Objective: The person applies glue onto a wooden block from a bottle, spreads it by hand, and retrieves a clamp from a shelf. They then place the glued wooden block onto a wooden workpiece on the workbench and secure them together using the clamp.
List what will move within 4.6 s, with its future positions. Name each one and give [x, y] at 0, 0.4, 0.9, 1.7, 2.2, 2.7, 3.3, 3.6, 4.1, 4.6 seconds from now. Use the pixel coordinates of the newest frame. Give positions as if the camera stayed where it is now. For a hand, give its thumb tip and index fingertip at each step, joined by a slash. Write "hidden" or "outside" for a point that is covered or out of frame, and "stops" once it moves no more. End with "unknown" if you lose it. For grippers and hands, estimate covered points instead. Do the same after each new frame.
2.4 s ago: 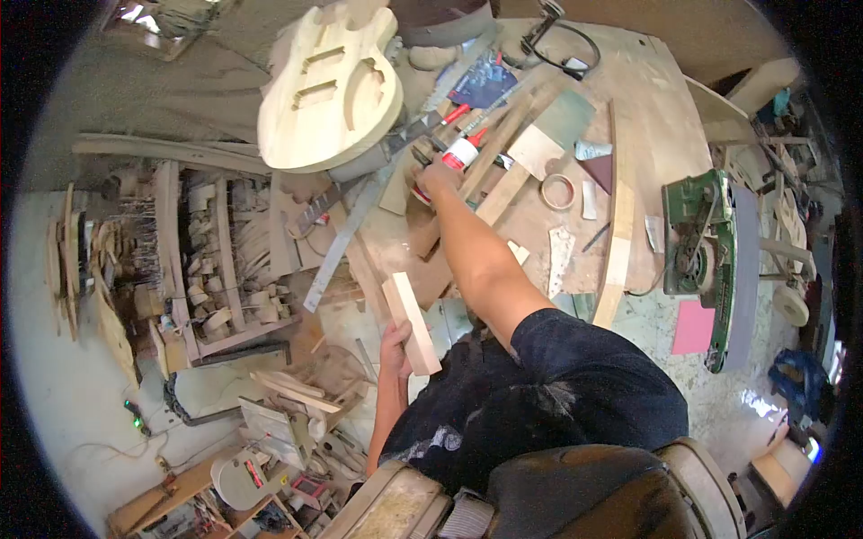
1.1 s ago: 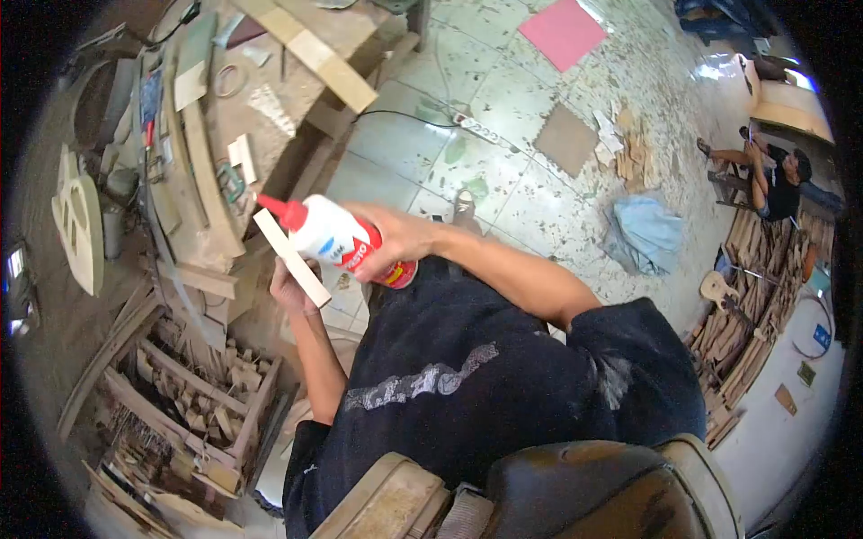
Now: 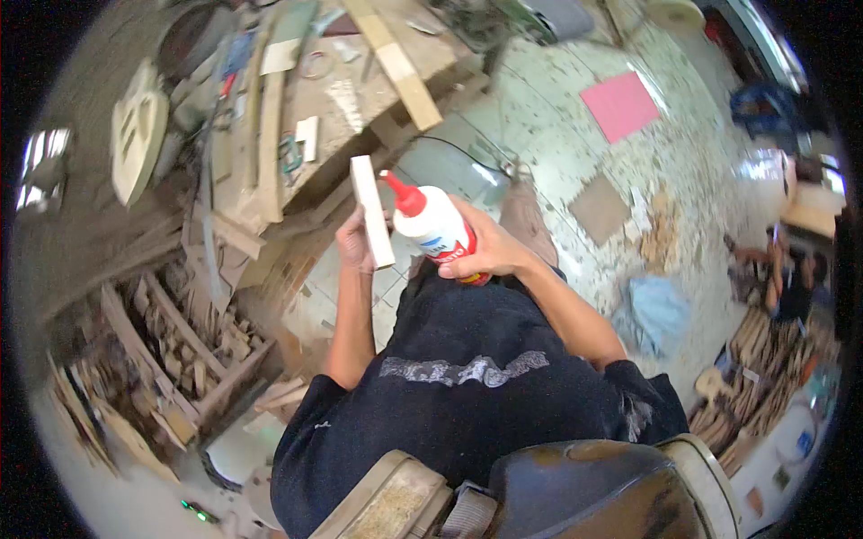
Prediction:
pale wooden block: [372, 212] [349, 208] [334, 129] [271, 131] [250, 135] [243, 135] [253, 136] [251, 139] [250, 132] [242, 122]
white glue bottle with red nozzle: [440, 232] [401, 218] [330, 47] [128, 147] [114, 162] [119, 156] [132, 127] [140, 103] [130, 99] [97, 150]
left hand: [357, 202]/[375, 191] [330, 201]/[349, 187] [311, 127]/[325, 115] [253, 123]/[272, 112] [232, 124]/[251, 111] [225, 121]/[246, 109] [232, 122]/[253, 108] [230, 124]/[251, 103] [227, 119]/[249, 100] [224, 112]/[243, 96]
right hand: [444, 274]/[429, 210] [432, 257]/[423, 210] [476, 60]/[420, 27] [255, 37]/[210, 52] [232, 51]/[193, 65] [242, 49]/[204, 60] [251, 20]/[210, 34] outside/[211, 17] outside/[191, 11] [197, 22]/[162, 46]

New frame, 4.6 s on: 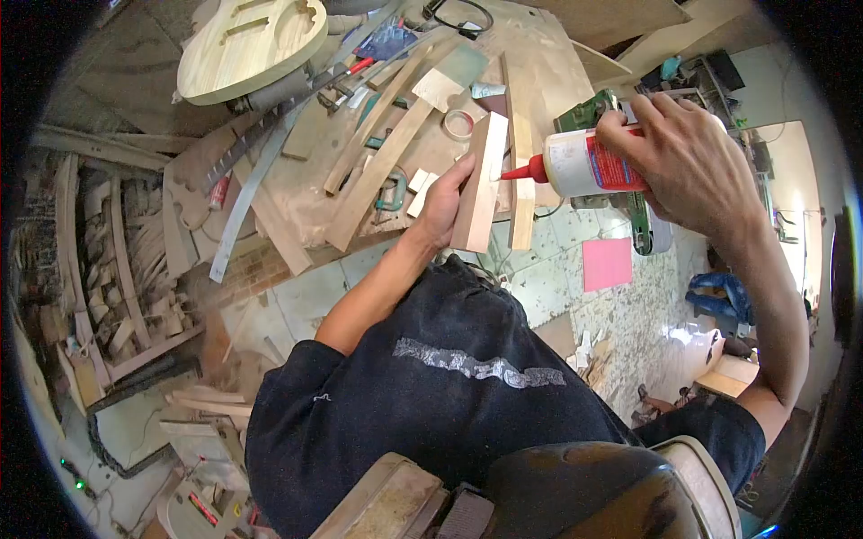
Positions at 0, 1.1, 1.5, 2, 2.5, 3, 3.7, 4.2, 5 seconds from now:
pale wooden block: [480, 182] [482, 193] [475, 183] [472, 185] [371, 193] [349, 213] [404, 201] [471, 198] [477, 202]
white glue bottle with red nozzle: [593, 162] [600, 118] [589, 149] [578, 173] [547, 158] [452, 126] [447, 134] stops
left hand: [469, 153]/[498, 160] [473, 159]/[499, 166] [461, 152]/[491, 159] [458, 151]/[489, 161] [353, 176]/[379, 179] [329, 207]/[354, 202] [391, 180]/[420, 182] [467, 171]/[488, 192] [472, 175]/[494, 192]
right hand: [644, 154]/[625, 128] [644, 124]/[619, 84] [636, 154]/[616, 116] [633, 182]/[610, 139] [579, 202]/[574, 153] [426, 151]/[438, 128] [547, 188]/[565, 187] [523, 224]/[524, 172] [506, 252]/[494, 196]

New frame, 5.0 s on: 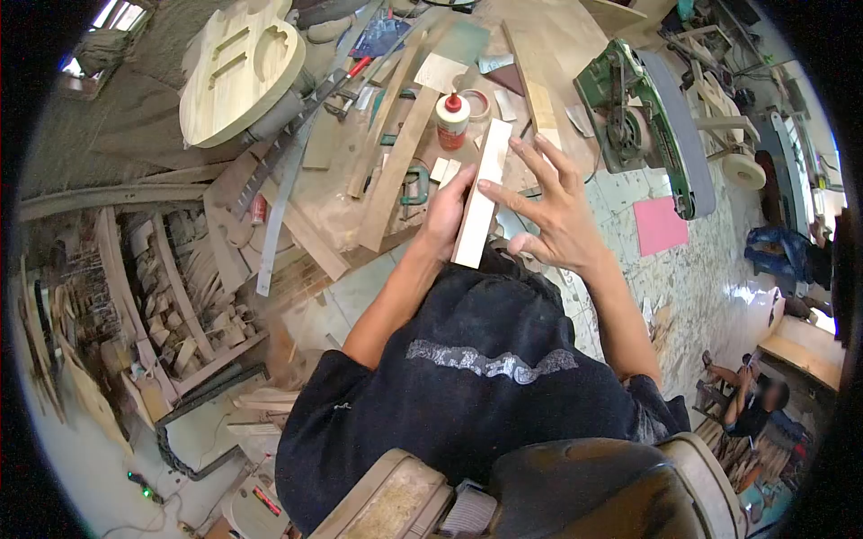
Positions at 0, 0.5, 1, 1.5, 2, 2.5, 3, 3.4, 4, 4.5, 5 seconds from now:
pale wooden block: [481, 193] [473, 200] [468, 202] [469, 206] [467, 203] [466, 203] [466, 211] [469, 217] [465, 220] [468, 211] [455, 206]
left hand: [471, 164]/[497, 178] [463, 170]/[487, 183] [455, 173]/[483, 187] [460, 176]/[487, 195] [453, 171]/[480, 185] [454, 172]/[480, 184] [458, 181]/[484, 194] [464, 185]/[490, 196] [459, 188]/[483, 196] [461, 185]/[486, 197] [448, 176]/[479, 193]
right hand: [503, 249]/[489, 187] [505, 234]/[496, 174] [490, 262]/[478, 199] [504, 211]/[496, 152] [483, 225]/[477, 161] [474, 245]/[458, 189] [503, 201]/[493, 147] [503, 221]/[484, 162] [508, 215]/[495, 145] [487, 232]/[476, 172] [504, 224]/[495, 167]

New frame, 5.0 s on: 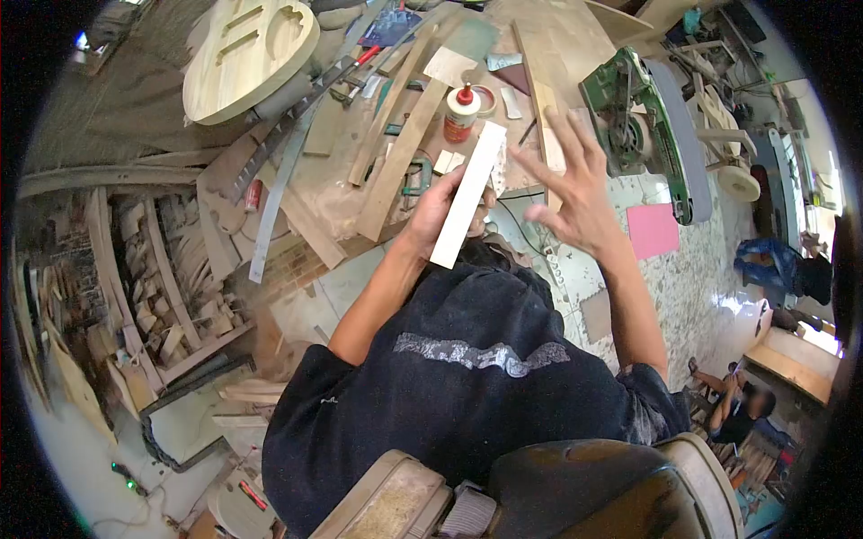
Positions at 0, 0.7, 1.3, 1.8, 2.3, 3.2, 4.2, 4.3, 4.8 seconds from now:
pale wooden block: [468, 195] [468, 192] [466, 189] [464, 189] [468, 201] [380, 197] [347, 268] [348, 261] [410, 212]
long curved wooden slat: [402, 151] [402, 151] [402, 151] [402, 151] [402, 151] [402, 151] [387, 141] [376, 137] [367, 140]
left hand: [463, 165]/[493, 183] [457, 163]/[486, 179] [459, 162]/[483, 178] [455, 163]/[480, 173] [460, 169]/[479, 171] [360, 182]/[381, 183] [326, 259]/[346, 250] [328, 252]/[348, 246] [397, 197]/[411, 197]
right hand: [520, 214]/[514, 158] [504, 248]/[486, 187] [499, 240]/[486, 167] [493, 238]/[478, 176] [494, 247]/[476, 190] [555, 188]/[554, 178] [369, 189]/[368, 175] [364, 189]/[360, 177] [564, 200]/[564, 195]

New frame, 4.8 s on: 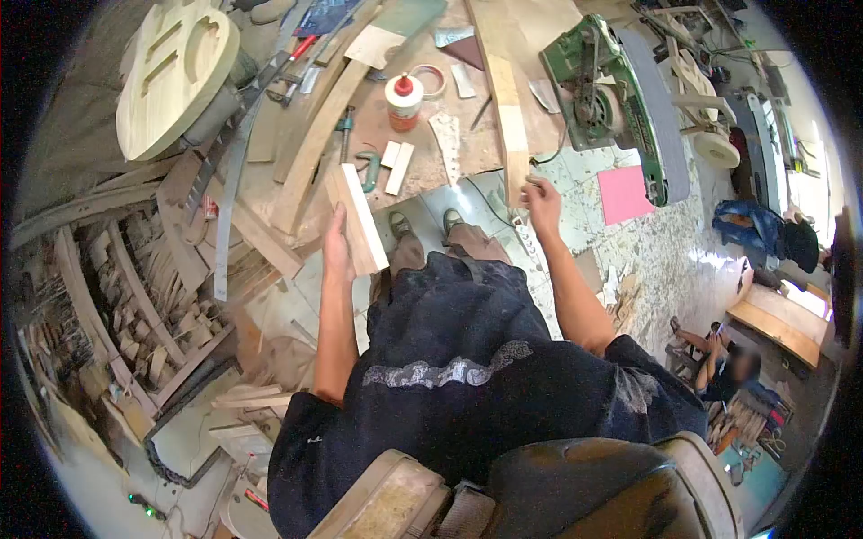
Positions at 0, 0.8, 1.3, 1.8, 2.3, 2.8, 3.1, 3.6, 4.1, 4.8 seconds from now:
pale wooden block: [357, 218] [399, 396] [414, 510] [401, 538] outside outside outside outside outside outside
left hand: [341, 205]/[357, 201] [363, 358]/[375, 338] [393, 470]/[392, 455] [401, 509]/[392, 500] outside/[345, 538] outside outside outside outside outside
right hand: [525, 185]/[525, 178] [463, 187]/[436, 209] [368, 321]/[369, 325] [316, 445]/[327, 435] outside/[315, 538] outside outside outside outside outside

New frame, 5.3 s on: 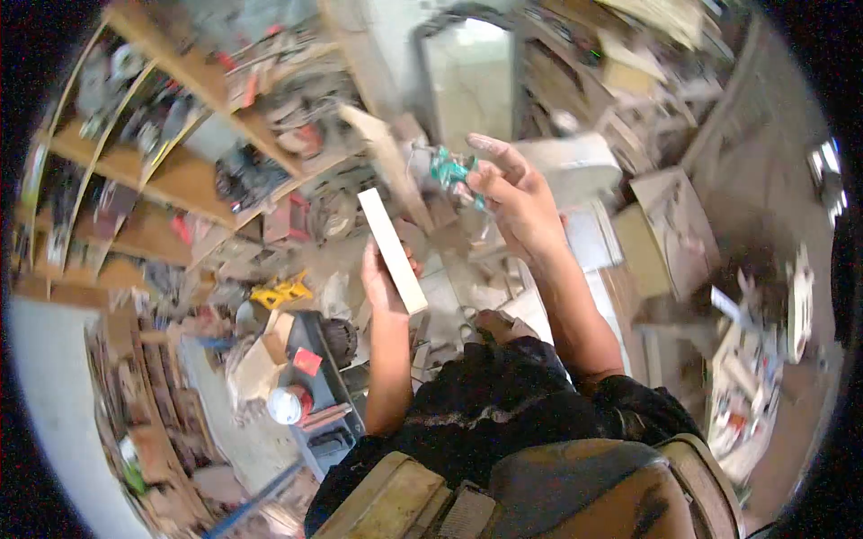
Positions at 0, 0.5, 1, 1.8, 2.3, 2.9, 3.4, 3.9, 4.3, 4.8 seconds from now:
pale wooden block: [392, 251] [750, 345] [793, 416] [776, 454] [747, 468] [748, 476] stops
small green C-clamp: [461, 181] [693, 354] [709, 436] [714, 441] [725, 478] [717, 488] [723, 482] [721, 484] [724, 480] [727, 478]
small green C-clamp: [445, 167] [705, 349] [726, 433] [725, 442] [729, 445] stops
left hand: [368, 240]/[394, 225] [685, 278]/[686, 274] [757, 361]/[751, 370] [750, 411]/[742, 418] [717, 446]/[716, 442] [718, 445]/[720, 438] [729, 473]/[727, 471] [728, 474]/[720, 476] [732, 470]/[724, 469] [734, 468]/[725, 470]
right hand: [475, 178]/[473, 143] [698, 365]/[701, 349] [714, 437]/[714, 434] [717, 445]/[715, 448] [725, 483]/[723, 485] [717, 493]/[714, 494] [724, 489]/[725, 487] [720, 490]/[722, 490] [725, 485]/[721, 484] [727, 484]/[724, 485]

